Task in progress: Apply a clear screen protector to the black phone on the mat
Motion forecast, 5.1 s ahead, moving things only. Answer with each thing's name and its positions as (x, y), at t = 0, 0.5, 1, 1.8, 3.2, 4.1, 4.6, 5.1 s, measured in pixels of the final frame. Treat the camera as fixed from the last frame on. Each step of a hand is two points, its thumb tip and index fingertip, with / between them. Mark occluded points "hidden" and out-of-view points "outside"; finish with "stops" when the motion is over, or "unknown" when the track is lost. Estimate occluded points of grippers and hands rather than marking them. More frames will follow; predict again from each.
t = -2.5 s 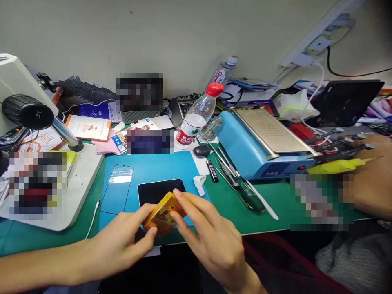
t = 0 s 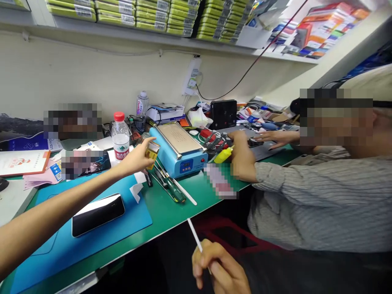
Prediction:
yellow cigarette pack: (151, 153) (152, 163) (152, 159) stops
black lighter: (148, 178) (148, 178) (148, 178) (148, 178) (148, 178) (148, 178) (148, 178) (152, 186)
white cleaning wipe: (137, 190) (137, 190) (137, 190) (114, 211) (97, 223) (73, 224) (101, 212) (107, 214)
left hand: (152, 163)/(155, 141) (147, 169)/(152, 157) (91, 231)/(94, 203) (89, 236)/(91, 208) (90, 235)/(90, 211) (56, 225)/(58, 200) unknown

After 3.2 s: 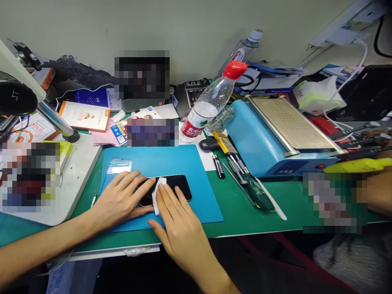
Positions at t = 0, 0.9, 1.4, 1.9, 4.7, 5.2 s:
black lighter: (219, 167) (219, 167) (219, 167) (224, 170) outside outside
white cleaning wipe: (159, 194) (136, 189) (165, 185) (173, 189) hidden hidden
black phone with silver edge: (165, 190) (165, 189) (163, 185) (161, 181) hidden hidden
left hand: (153, 204)/(152, 180) (119, 184)/(122, 161) unknown
right hand: (147, 218)/(152, 191) (128, 214)/(133, 187) (157, 205)/(162, 181) (229, 168)/(216, 156) outside outside

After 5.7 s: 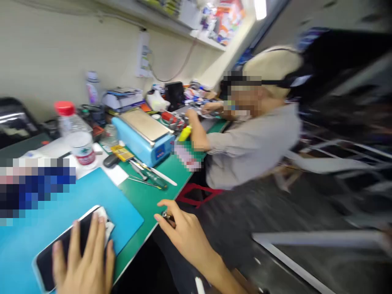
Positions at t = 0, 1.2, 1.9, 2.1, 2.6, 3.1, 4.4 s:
black lighter: (169, 219) (142, 198) stops
white cleaning wipe: (103, 222) (88, 228) (88, 234) (85, 235) (82, 251) (66, 256) (39, 274)
black phone with silver edge: (70, 247) (69, 264) (66, 267) (65, 268) (67, 266) (70, 263) (58, 269)
left hand: (113, 251)/(106, 222) outside/(51, 258) outside/(46, 262) outside/(45, 262) outside/(45, 262) outside/(44, 261) outside/(24, 273)
right hand: (163, 215)/(159, 212) (95, 270)/(80, 241) (93, 276)/(80, 243) (88, 284)/(75, 248) outside/(68, 263) outside/(48, 277) outside

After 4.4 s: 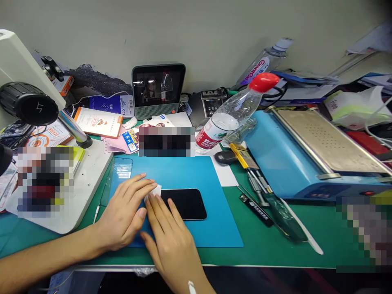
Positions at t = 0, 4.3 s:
white cigarette: (192, 288) (283, 215)
white cleaning wipe: (155, 193) (169, 221)
left hand: (144, 209)/(157, 187) (182, 235)/(168, 197)
right hand: (144, 233)/(146, 206) (314, 239)/(268, 223)

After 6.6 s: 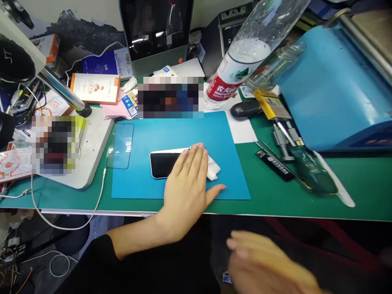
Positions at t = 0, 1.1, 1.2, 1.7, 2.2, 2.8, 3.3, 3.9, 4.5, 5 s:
white cleaning wipe: (211, 168) (200, 156) (198, 154) (197, 145) (197, 155) (199, 151) (196, 144) (196, 164) (177, 145) (164, 140)
left hand: (224, 188)/(206, 152) (153, 175)/(161, 158) (148, 173)/(151, 154) (154, 176)/(148, 150) (155, 176)/(148, 152) (153, 176)/(150, 156) (153, 176)/(150, 155) (154, 176)/(150, 155) (154, 177)/(151, 156) (151, 175)/(148, 158)
right hand: outside/(301, 273) (190, 191)/(192, 164) (189, 185)/(191, 157) (188, 185)/(191, 156) (184, 189)/(188, 160) (184, 184)/(190, 156) (187, 182)/(191, 153) (180, 193)/(185, 164) (168, 180)/(170, 151) (152, 178)/(156, 149)

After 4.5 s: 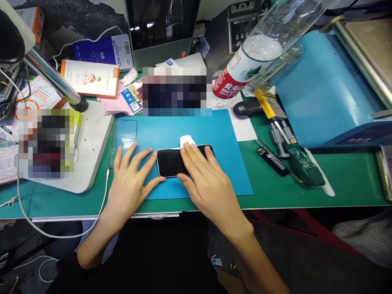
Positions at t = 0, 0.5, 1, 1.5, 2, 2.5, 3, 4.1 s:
white cleaning wipe: (187, 143) (173, 138) (160, 146) (161, 160) (232, 129) (239, 128) stops
clear glass screen protector: (124, 141) (124, 141) (124, 141) (124, 141) (124, 141) (123, 143) (142, 139) (242, 181)
left hand: (163, 176)/(159, 155) (160, 175)/(157, 157) (136, 171)/(143, 178) (132, 168)/(138, 176) (130, 162)/(121, 150) (133, 153)/(126, 122) (138, 161)/(142, 120) (201, 214)/(261, 218)
right hand: (178, 180)/(184, 150) (162, 178)/(167, 147) (149, 187)/(153, 158) (169, 183)/(155, 167) (242, 132)/(238, 113) (249, 135)/(275, 101) (288, 138)/(256, 127) (266, 186)/(230, 158)

